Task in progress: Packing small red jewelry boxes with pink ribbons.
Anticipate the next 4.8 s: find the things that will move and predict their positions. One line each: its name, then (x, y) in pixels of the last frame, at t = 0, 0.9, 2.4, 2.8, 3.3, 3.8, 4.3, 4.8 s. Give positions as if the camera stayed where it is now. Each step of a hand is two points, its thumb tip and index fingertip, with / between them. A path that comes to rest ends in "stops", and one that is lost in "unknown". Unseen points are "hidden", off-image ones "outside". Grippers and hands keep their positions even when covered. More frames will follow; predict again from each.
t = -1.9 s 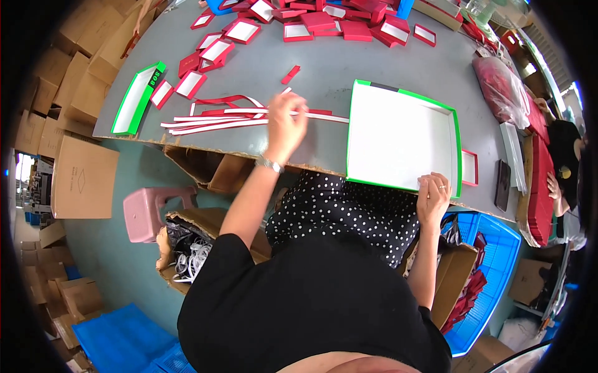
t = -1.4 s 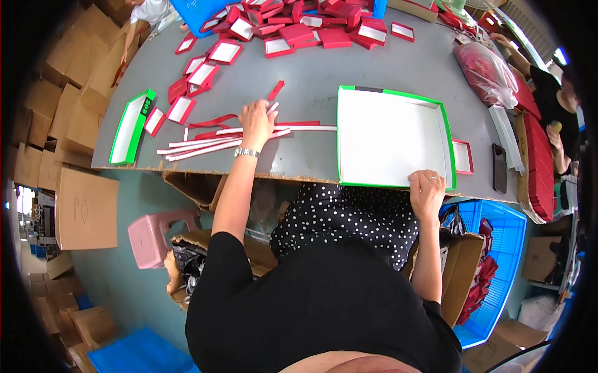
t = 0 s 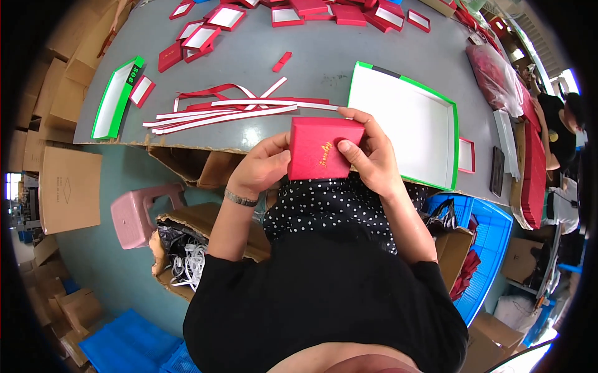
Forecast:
red jewelry box lid: (323, 147) (290, 204) (325, 218) (326, 219) (328, 217) (329, 213) (332, 208) (379, 220)
pink-red adhesive ribbon: (262, 96) (266, 103) (346, 162) (347, 161) (351, 160) (353, 161) (375, 174) (417, 229)
white ribbon backing strip: hidden hidden hidden hidden hidden hidden (366, 184) (425, 271)
left hand: (285, 148)/(304, 139) (275, 183)/(278, 190) (321, 197)/(324, 194) (322, 196)/(325, 193) (326, 197)/(327, 194) (328, 198)/(328, 195) (347, 195)/(346, 192) (397, 194)/(399, 192)
right hand: (338, 147)/(344, 108) (294, 89)/(295, 83) (331, 191)/(335, 193) (332, 191)/(335, 188) (342, 199)/(343, 193) (346, 203)/(347, 194) (380, 190)/(379, 190) (447, 288)/(445, 286)

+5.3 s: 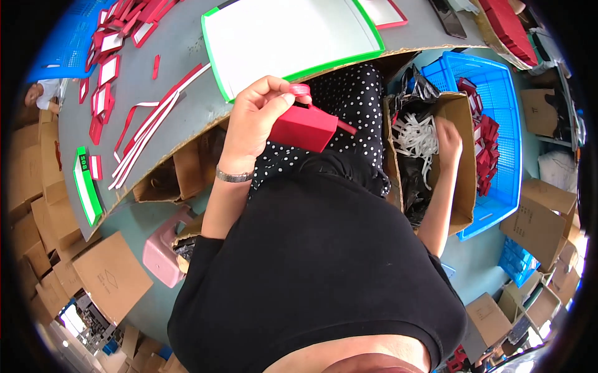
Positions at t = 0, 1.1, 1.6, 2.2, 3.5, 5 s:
red jewelry box lid: (303, 128) (290, 155) (285, 148) (283, 147) (248, 138) (277, 148)
pink-red adhesive ribbon: (302, 95) (311, 109) (297, 135) (298, 137) (289, 115) (288, 151)
left hand: (291, 95)/(298, 91) (292, 150)/(284, 138) (297, 158)/(284, 147) (287, 149)/(281, 146) (242, 142)/(237, 140) (238, 152)/(239, 139)
right hand: (437, 131)/(437, 127) (320, 100)/(319, 99) (303, 140)/(306, 142) (300, 142)/(303, 141) (317, 99)/(312, 96) (307, 145)/(310, 144)

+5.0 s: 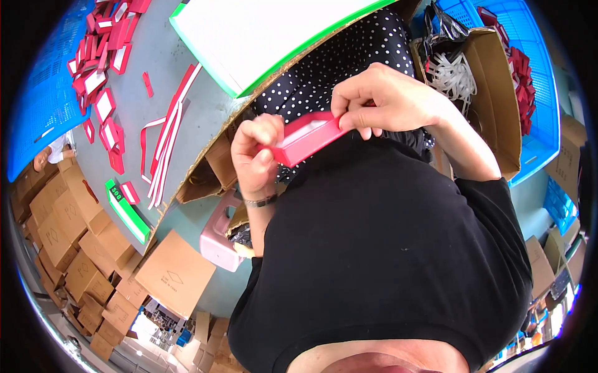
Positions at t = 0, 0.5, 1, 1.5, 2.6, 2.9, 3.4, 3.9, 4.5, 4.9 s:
red jewelry box lid: (308, 138) (316, 115) (309, 115) (303, 118) (309, 105) (311, 106) (308, 109) (303, 111) (324, 112) (330, 109)
pink-red adhesive ribbon: (322, 138) (319, 120) (347, 102) (334, 104) (312, 121) (317, 108) (323, 107) (310, 109) (324, 114) (330, 111)
left hand: (265, 154)/(262, 136) (320, 128)/(317, 107) (320, 129)/(300, 117) (306, 136)/(282, 128) (300, 120)/(295, 101) (295, 111)/(289, 113) (277, 114)/(278, 119) (253, 117)/(262, 124) (299, 114)/(304, 115) (310, 111)/(306, 120)
right hand: (343, 127)/(346, 123) (330, 120)/(329, 99) (372, 99)/(359, 92) (351, 91)/(355, 95) (331, 117)/(331, 113) (343, 106)/(337, 88) (350, 96)/(353, 99) (346, 88)/(345, 65) (344, 114)/(345, 106) (343, 114)/(343, 105)

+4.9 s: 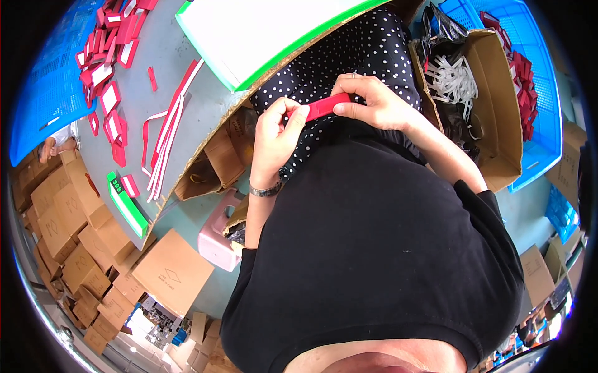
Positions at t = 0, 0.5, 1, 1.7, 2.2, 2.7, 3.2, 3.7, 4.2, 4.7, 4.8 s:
large green tray with white interior: (266, 33) (266, 33) outside outside outside outside outside outside outside outside outside
red jewelry box lid: (324, 107) (318, 97) outside outside outside outside outside outside outside outside outside
pink-red adhesive ribbon: (324, 109) (317, 98) outside hidden hidden hidden hidden outside outside outside outside
pink-red adhesive ribbon: (185, 86) (185, 86) (185, 86) (198, 82) (203, 83) (187, 94) stops
left hand: (305, 109)/(301, 118) (307, 113)/(287, 101) (266, 67)/(256, 71) (200, 76)/(195, 80) (199, 79)/(192, 80) (241, 68)/(216, 59) (249, 42)/(238, 50) (238, 41)/(228, 49) (242, 11)/(232, 10) outside outside
right hand: (336, 111)/(337, 104) (351, 106)/(333, 84) outside outside outside outside outside outside outside outside outside

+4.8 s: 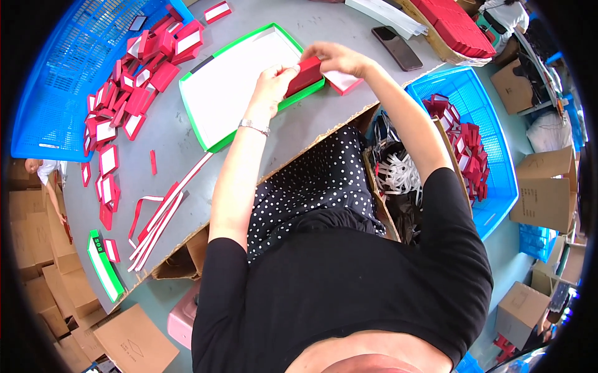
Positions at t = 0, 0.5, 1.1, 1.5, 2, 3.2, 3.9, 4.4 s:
large green tray with white interior: (241, 86) (241, 86) (241, 86) (241, 86) (241, 86) (247, 76) (269, 75) (269, 75)
red jewelry box lid: (343, 81) (346, 96) (312, 123) (273, 123) (279, 44) (312, 57) stops
pink-red adhesive ribbon: (186, 180) (186, 180) (186, 180) (186, 180) (186, 180) (186, 180) (176, 198) (178, 197)
left hand: (297, 67)/(299, 72) (273, 89)/(265, 83) (285, 117)/(283, 101) (252, 124)/(269, 123) (267, 115)/(255, 106) (288, 104)/(282, 101) (204, 173)/(195, 170) (217, 178)/(203, 168)
right hand: (322, 72)/(307, 61) (359, 113)/(362, 105) (337, 98)/(333, 101) (316, 103)/(295, 117) (307, 52)/(288, 30) (356, 71)/(349, 74) (223, 162)/(213, 155) (229, 160)/(233, 157)

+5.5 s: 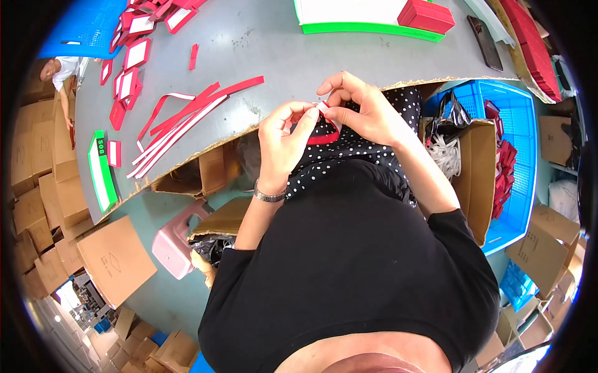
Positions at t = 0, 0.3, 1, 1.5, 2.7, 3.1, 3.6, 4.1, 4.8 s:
pink-red adhesive ribbon: (322, 138) (322, 136) (326, 141) (362, 89) (297, 90) (284, 63) (287, 63) (294, 71) (241, 64)
red jewelry box lid: hidden hidden hidden hidden (112, 169) (126, 104) (184, 77) stops
red jewelry box lid: (104, 74) (104, 74) (104, 74) (104, 74) (104, 74) (104, 74) (107, 71) (102, 91) (118, 78)
red jewelry box lid: (103, 64) (103, 64) (103, 64) (103, 64) (103, 64) (103, 64) (103, 64) (105, 73) (122, 57)
left hand: (313, 112)/(312, 105) (312, 113)/(313, 112) (319, 115)/(318, 112) (258, 88)/(259, 82) (112, 135)/(105, 143) (145, 81)/(141, 74) (111, 71)/(102, 71) (121, 74)/(109, 72) outside
right hand: (328, 110)/(323, 92) (324, 110)/(325, 95) (334, 111)/(331, 108) (488, 152)/(487, 153) (293, 76)/(293, 74) (295, 64)/(297, 65) (311, 68)/(309, 68) (315, 76)/(311, 75) (251, 57)/(251, 59)

